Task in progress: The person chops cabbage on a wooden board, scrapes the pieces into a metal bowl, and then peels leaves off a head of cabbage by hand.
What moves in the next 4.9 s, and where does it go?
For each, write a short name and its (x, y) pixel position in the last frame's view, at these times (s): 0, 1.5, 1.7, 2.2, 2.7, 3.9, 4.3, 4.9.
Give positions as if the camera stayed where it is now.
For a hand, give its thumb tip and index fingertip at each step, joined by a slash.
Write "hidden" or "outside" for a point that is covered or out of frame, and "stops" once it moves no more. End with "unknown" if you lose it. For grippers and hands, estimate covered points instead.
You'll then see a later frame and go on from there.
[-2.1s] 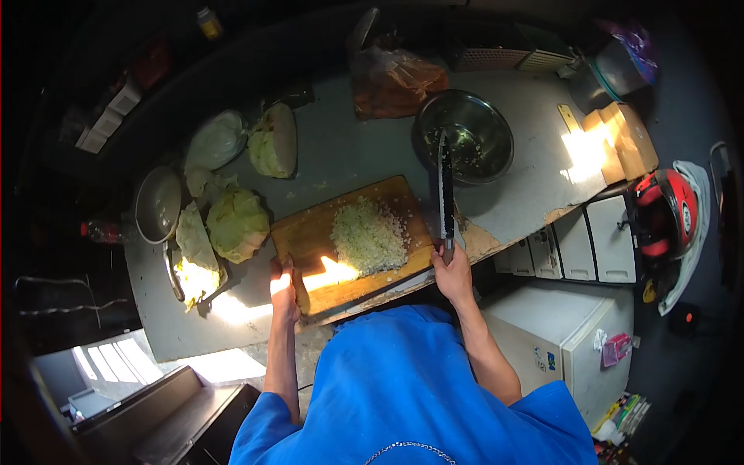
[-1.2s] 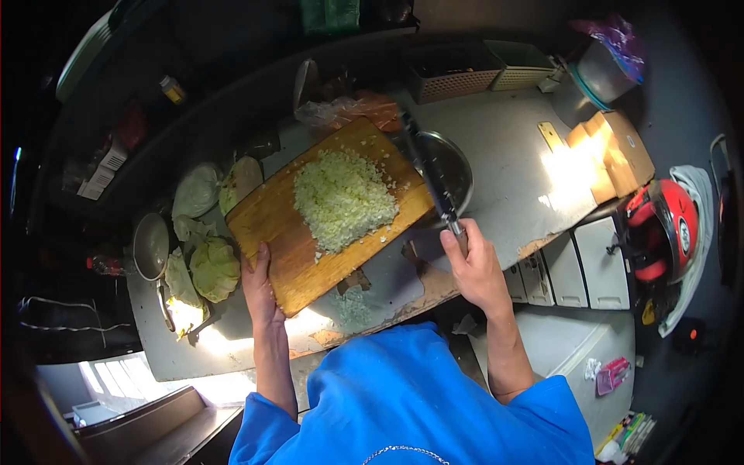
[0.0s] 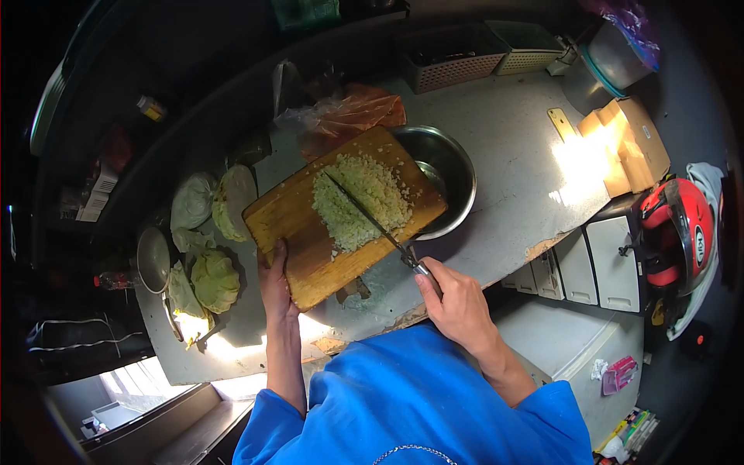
black kitchen knife: (387, 235) (419, 212) (424, 211) (429, 208) (388, 196) (416, 212) (438, 215) (338, 247)
right hand: (420, 277)/(426, 264) (446, 251)/(447, 248) (449, 250)/(451, 244) (453, 247)/(456, 241) (413, 239)/(417, 245) (433, 259)/(438, 266) (463, 258)/(465, 257) (380, 294)/(386, 284)

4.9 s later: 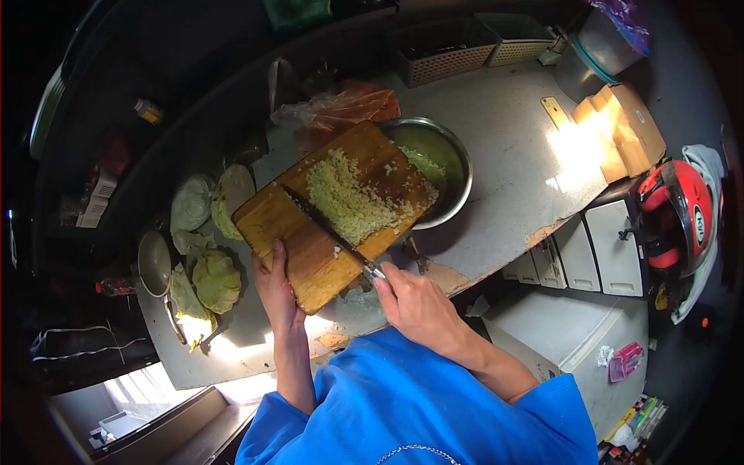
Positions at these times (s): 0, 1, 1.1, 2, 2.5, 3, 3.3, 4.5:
black kitchen knife: (337, 237) (416, 199) (423, 198) (384, 189) (405, 190) (433, 214) (428, 206) (414, 222)
pile of chopped cabbage: (352, 199) (404, 174) (410, 171) (419, 168) stops
right hand: (381, 282)/(386, 272) (446, 238)/(450, 239) (452, 234)/(456, 234) (405, 231)/(411, 236) (429, 231)/(432, 231) (460, 251)/(462, 254) (459, 248)/(462, 252) (453, 262)/(454, 261)

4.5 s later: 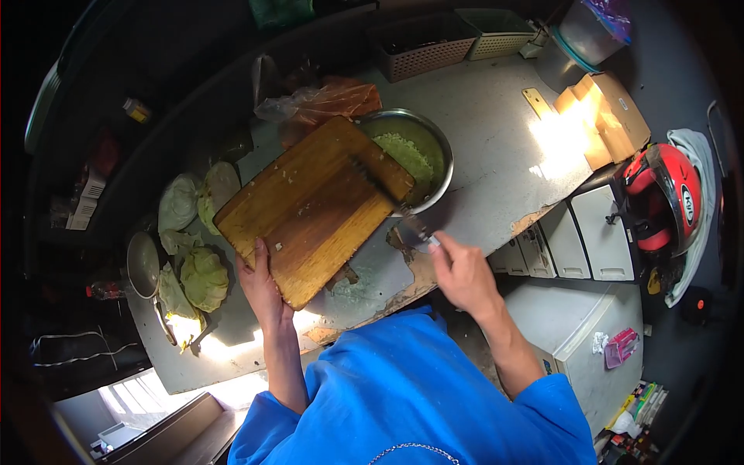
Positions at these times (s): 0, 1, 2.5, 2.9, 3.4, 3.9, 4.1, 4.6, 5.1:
wooden cutting board: (313, 210) (287, 287) (279, 267) (298, 260) (309, 252) (319, 265) (301, 263) stops
black kitchen knife: (395, 207) (415, 185) (313, 269) (307, 270) (326, 246) (333, 246) (315, 263) (302, 262) (349, 275)
left hand: (257, 241)/(250, 230) (239, 329)/(235, 321) (251, 300)/(248, 293) (284, 288)/(279, 280) (280, 272)/(262, 260) (274, 287)/(246, 279) (254, 277)/(230, 268) (174, 285)/(155, 288) (177, 288)/(157, 288)
right hand: (435, 245)/(438, 245) (452, 194)/(456, 187) (360, 293)/(373, 283) (356, 288)/(365, 278) (368, 263)/(375, 252) (373, 265)/(379, 251) (357, 281)/(364, 268) (347, 285)/(355, 273) (369, 304)/(381, 297)

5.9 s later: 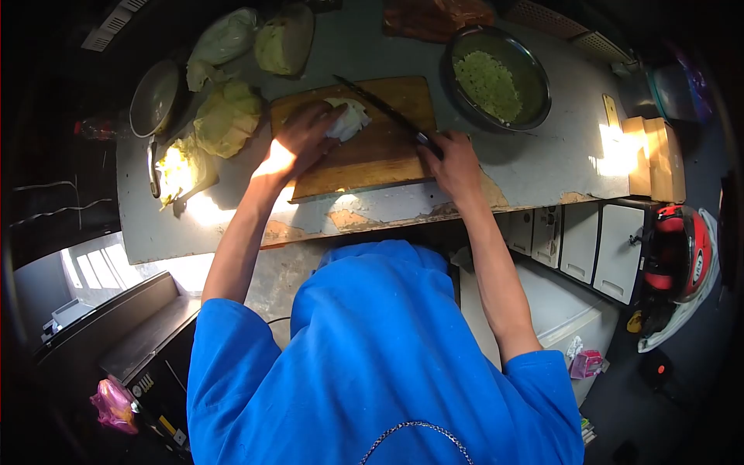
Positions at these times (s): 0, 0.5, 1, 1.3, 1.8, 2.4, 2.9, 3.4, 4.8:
black kitchen knife: (395, 117) (395, 111) (395, 111) (395, 111) (395, 111) (395, 111) (392, 101) (383, 62) (383, 62)
pale cabbage leaf: (342, 120) (322, 120) (322, 120) (322, 120) (322, 120) (322, 120) (333, 111) (345, 126) (332, 130)
left hand: (335, 146)/(342, 111) (304, 217)/(267, 209) (357, 220)/(324, 201) (374, 218)/(340, 197) (430, 207)/(394, 177) (382, 194)/(380, 184) (335, 134)/(321, 96) (342, 139)/(330, 115) (341, 142)/(323, 115)
right hand: (424, 147)/(428, 134) (408, 210)/(424, 185) (394, 223)/(393, 193) (388, 211)/(383, 182) (473, 193)/(468, 180) (411, 184)/(410, 178) (433, 135)/(429, 115) (374, 123)/(375, 105) (340, 123)/(340, 111)

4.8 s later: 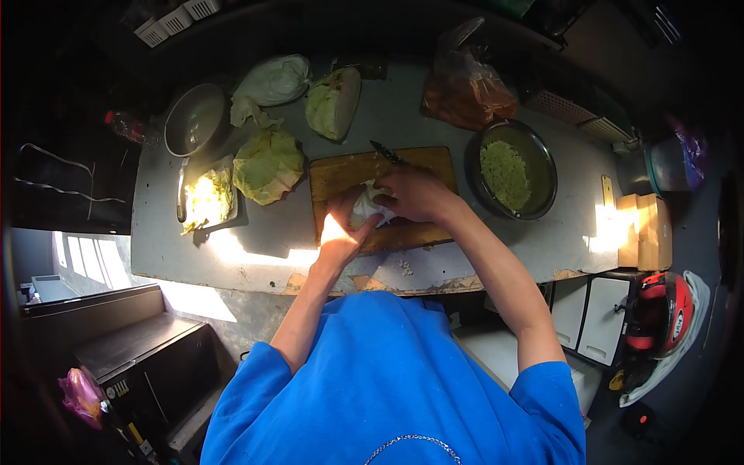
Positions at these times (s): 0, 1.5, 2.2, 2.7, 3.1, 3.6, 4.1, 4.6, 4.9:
pale cabbage leaf: (372, 205) (405, 198) (435, 196) stops
pile of chopped cabbage: (505, 174) (506, 174) (522, 166) (515, 174) (515, 170) (508, 181) (506, 178) (514, 172) (527, 160)
left hand: (379, 218)/(366, 189) (386, 211)/(387, 181) (479, 178)/(453, 141) (482, 179)/(474, 158) (485, 176)/(474, 148) (479, 174)/(471, 152) (477, 169)/(472, 144) (488, 162)/(485, 132) (493, 164)/(488, 133)
right hand: (382, 201)/(381, 188) (539, 193)/(549, 191) (561, 196)/(566, 187) (559, 202)/(564, 194) (561, 200)/(565, 192) (558, 203)/(562, 196) (554, 203)/(557, 195) (560, 198)/(563, 190) (567, 196)/(571, 187)

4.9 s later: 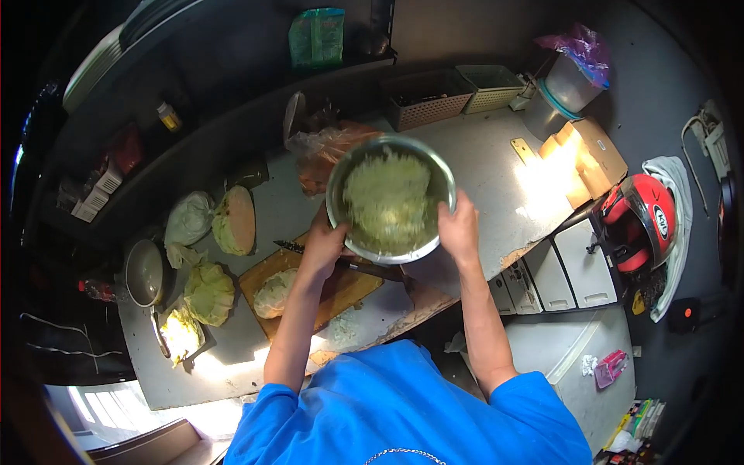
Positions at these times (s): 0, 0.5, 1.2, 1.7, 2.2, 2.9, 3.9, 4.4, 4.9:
steel mixing bowl: (391, 200) (389, 212) (380, 195) (375, 211) (396, 205) (398, 196) stops
pale cabbage leaf: (276, 293) (276, 293) (276, 293) (276, 293) (276, 293) (275, 281) (246, 308) (241, 296) (244, 303)
pile of chopped cabbage: (387, 195) (385, 220) (373, 184) (369, 203) (390, 213) (392, 206) stops
left hand: (349, 222)/(339, 195) (348, 229)/(339, 206) (327, 230)/(312, 192) (328, 236)/(315, 205) (364, 221)/(353, 196) (288, 282)/(278, 267) (286, 309)/(265, 288) (292, 306)/(269, 278) (290, 303)/(266, 281)
right hand: (443, 202)/(446, 190) (441, 214)/(443, 205) (438, 210)/(438, 194) (429, 219)/(431, 204) (443, 208)/(447, 192) (394, 256)/(394, 252) (277, 295)/(277, 284) (282, 285)/(284, 274) (283, 288)/(290, 273)

